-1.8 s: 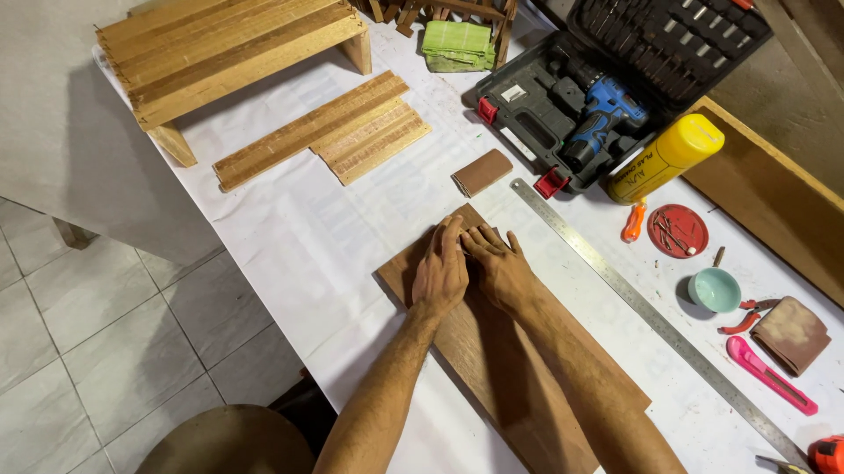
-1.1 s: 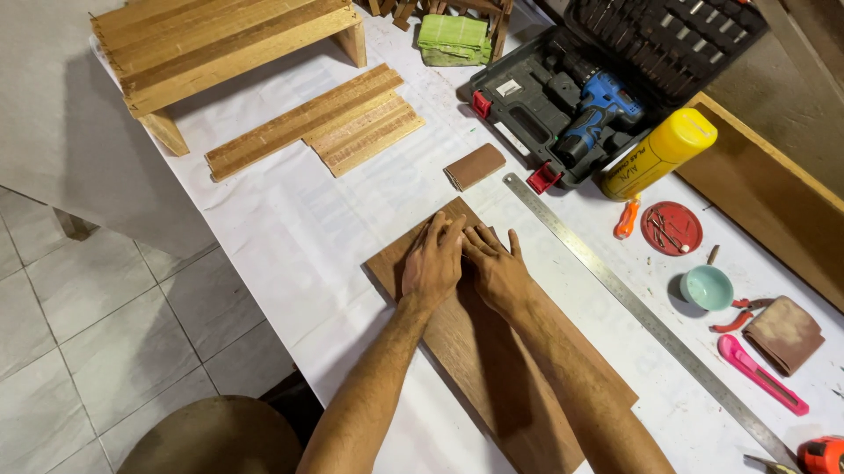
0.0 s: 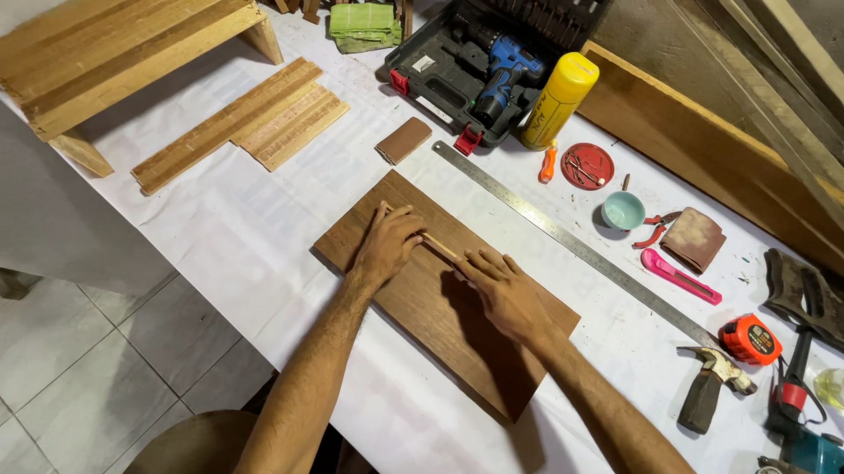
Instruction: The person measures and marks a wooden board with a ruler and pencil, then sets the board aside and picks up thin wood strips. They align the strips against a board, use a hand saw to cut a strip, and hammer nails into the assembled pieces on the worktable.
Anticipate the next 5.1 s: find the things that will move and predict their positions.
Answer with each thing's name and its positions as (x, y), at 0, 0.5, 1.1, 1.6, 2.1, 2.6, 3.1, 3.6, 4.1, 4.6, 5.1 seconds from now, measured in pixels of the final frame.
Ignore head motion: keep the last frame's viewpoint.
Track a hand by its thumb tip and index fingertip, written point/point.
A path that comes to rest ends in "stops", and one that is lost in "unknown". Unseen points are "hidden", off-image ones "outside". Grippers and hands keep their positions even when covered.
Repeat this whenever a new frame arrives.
short thin light wood strip: (438, 246) (427, 236) (422, 234) (432, 249) (404, 232) (397, 215) (394, 210) (392, 211) (389, 212) (402, 217) (426, 242)
dark folded sandpaper piece: hidden hidden hidden (452, 286) hidden hidden hidden hidden hidden (417, 238) (430, 248)
left hand: (423, 239)/(424, 227) (419, 235)/(424, 225) (413, 233)/(422, 223) (415, 239)/(412, 237) (397, 220)/(398, 212) (384, 207)/(381, 186) (383, 210)/(383, 185) (381, 206)/(386, 190) (377, 211)/(378, 205) (379, 201)/(382, 201) (427, 225)/(429, 224)
right hand: (473, 287)/(458, 261) (442, 268)/(428, 243) (434, 259)/(419, 236) (467, 299)/(453, 273) (415, 248)/(411, 227) (418, 241)/(411, 222) (418, 229)/(399, 209) (414, 223)/(392, 203) (429, 243)/(398, 216) (440, 257)/(417, 224) (448, 263)/(434, 230)

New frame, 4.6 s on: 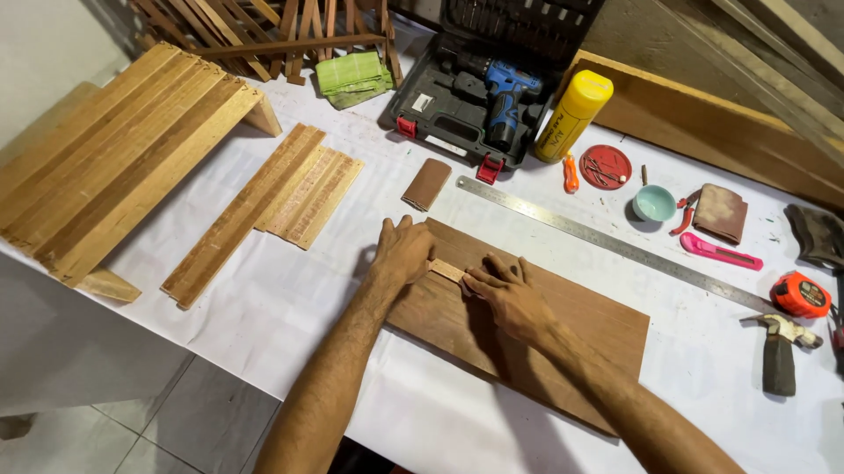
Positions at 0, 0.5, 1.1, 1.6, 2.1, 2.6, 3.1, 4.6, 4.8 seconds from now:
short thin light wood strip: (450, 273) (473, 287) (502, 300) (502, 297) (503, 297) (503, 300) (502, 298) (498, 288) (505, 296)
dark folded sandpaper piece: (471, 290) (483, 295) (543, 323) (526, 322) (531, 325) (530, 327) (529, 324) (508, 296) (494, 279)
left hand: (422, 262)/(425, 261) (469, 270)/(470, 268) (501, 289)/(500, 282) (503, 297)/(499, 293) (504, 294)/(499, 292) (504, 296)/(499, 295) (502, 298)/(498, 294) (514, 318)/(465, 262) (522, 317)/(464, 258)
right hand: (499, 303)/(467, 275) (506, 306)/(482, 275) (565, 340)/(539, 310) (546, 338)/(522, 309) (554, 341)/(527, 310) (548, 338)/(527, 313) (543, 340)/(527, 312) (502, 299)/(506, 293) (489, 284)/(492, 280)

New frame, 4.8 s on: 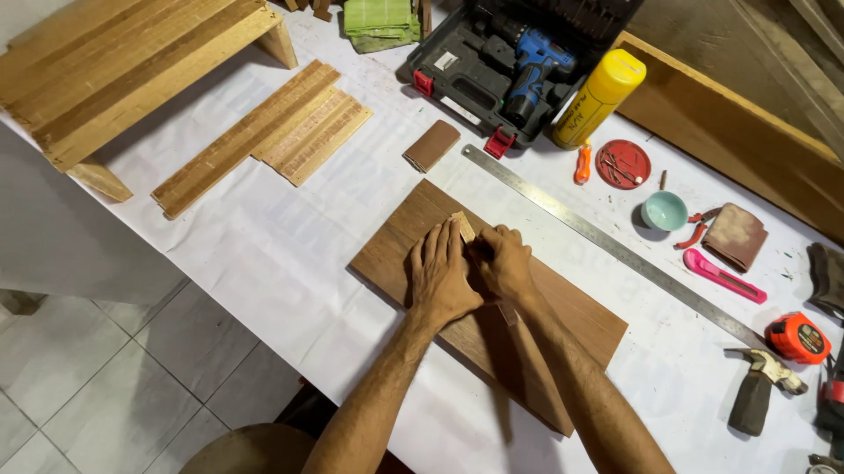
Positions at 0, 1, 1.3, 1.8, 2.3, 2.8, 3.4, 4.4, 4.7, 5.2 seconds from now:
dark folded sandpaper piece: (479, 246) (468, 208) (475, 219) (470, 217) (469, 210) (467, 205) (512, 282) (476, 251) (470, 241) (522, 314)
left hand: (495, 290)/(451, 217) (498, 292)/(448, 215) (496, 287)/(451, 216) (496, 288)/(451, 220) (487, 288)/(450, 215) (504, 293)/(449, 216) (503, 296)/(463, 216) (448, 304)/(467, 221) (444, 302)/(466, 225) (452, 304)/(470, 226)
right hand: (472, 251)/(477, 247) (461, 212)/(467, 208) (465, 223)/(476, 224) (465, 221)/(473, 223) (461, 215)/(466, 212) (459, 207)/(465, 205) (498, 281)/(510, 283) (469, 256)/(472, 250) (461, 248)/(463, 239) (506, 314)/(515, 317)

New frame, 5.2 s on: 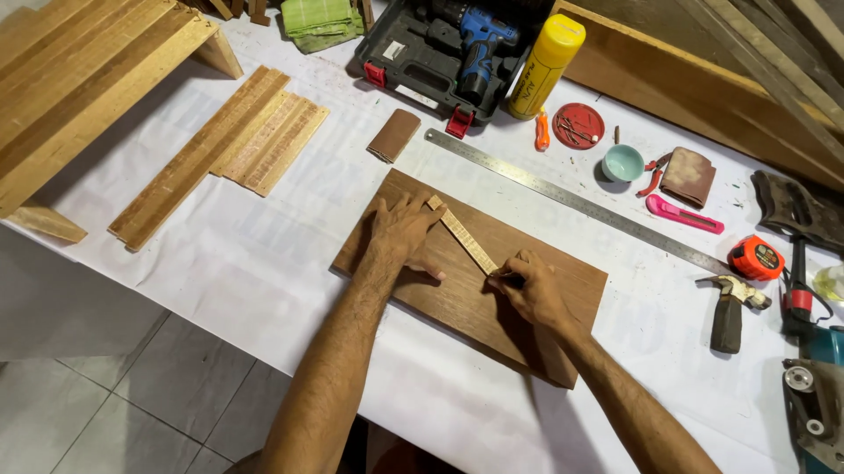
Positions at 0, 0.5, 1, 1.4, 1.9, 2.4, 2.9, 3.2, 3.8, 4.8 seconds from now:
short thin light wood strip: (472, 246) (465, 243) (474, 246) (481, 249) (489, 253) (514, 272) (501, 253) (447, 199) (310, 143) (315, 141)
dark folded sandpaper piece: (506, 280) (454, 221) (441, 206) (459, 223) (503, 271) (549, 282) (541, 230) (548, 225) (561, 217) (561, 217)
left hand: (439, 284)/(442, 207) (436, 280)/(441, 204) (453, 267)/(429, 177) (464, 285)/(449, 214) (470, 294)/(456, 216) (502, 282)/(495, 224) (494, 258)/(489, 243) (436, 212)/(430, 200) (302, 154)/(294, 152) (302, 153)/(303, 141)
right hand: (491, 285)/(500, 286) (443, 224)/(453, 219) (429, 208)/(434, 198) (457, 232)/(456, 219) (499, 282)/(506, 283) (552, 287)/(558, 288) (547, 232)/(552, 219) (492, 195)/(495, 181) (322, 129)/(339, 115) (311, 128)/(323, 113)

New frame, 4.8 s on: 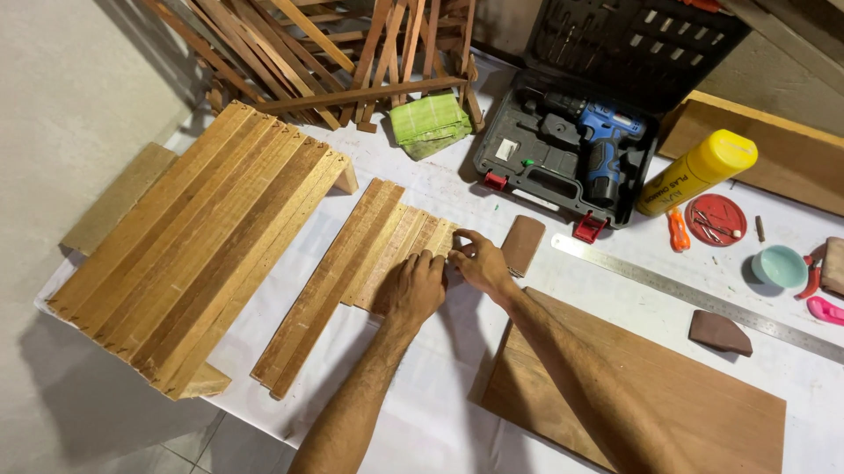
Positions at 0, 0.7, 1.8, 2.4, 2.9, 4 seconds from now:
dark brown wooden board: (633, 402) (633, 402) (644, 405) (656, 373) (653, 384) (644, 386)
short thin light wood strip: (444, 257) (467, 280) stops
left hand: (436, 274)/(437, 261) (585, 377)/(601, 308) (617, 390)/(585, 303) (620, 321)/(563, 288) (657, 319)/(596, 287) outside/(731, 400)
right hand: (452, 253)/(457, 231) (613, 366)/(623, 315) (727, 428)/(809, 410) (788, 403)/(791, 387) (753, 377)/(770, 385) (777, 427)/(826, 462)

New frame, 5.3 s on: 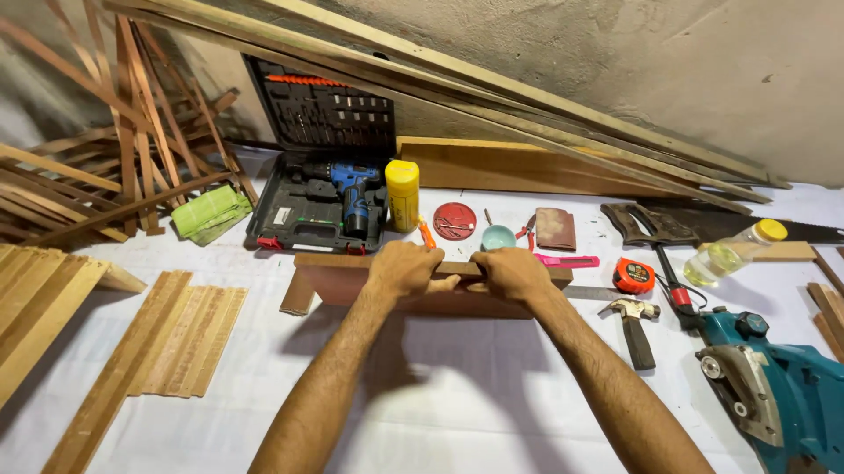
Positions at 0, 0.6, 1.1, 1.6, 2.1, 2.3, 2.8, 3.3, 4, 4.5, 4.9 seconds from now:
dark brown wooden board: (433, 287) (430, 286) (506, 291) (689, 278) outside outside outside outside outside outside outside
left hand: (458, 281)/(426, 268) (449, 288)/(429, 260) (537, 305)/(515, 263) (723, 273)/(704, 240) outside outside outside outside outside outside outside
right hand: (467, 289)/(483, 270) (471, 291)/(489, 269) (570, 306)/(565, 269) (799, 291)/(792, 256) outside outside outside outside outside outside outside

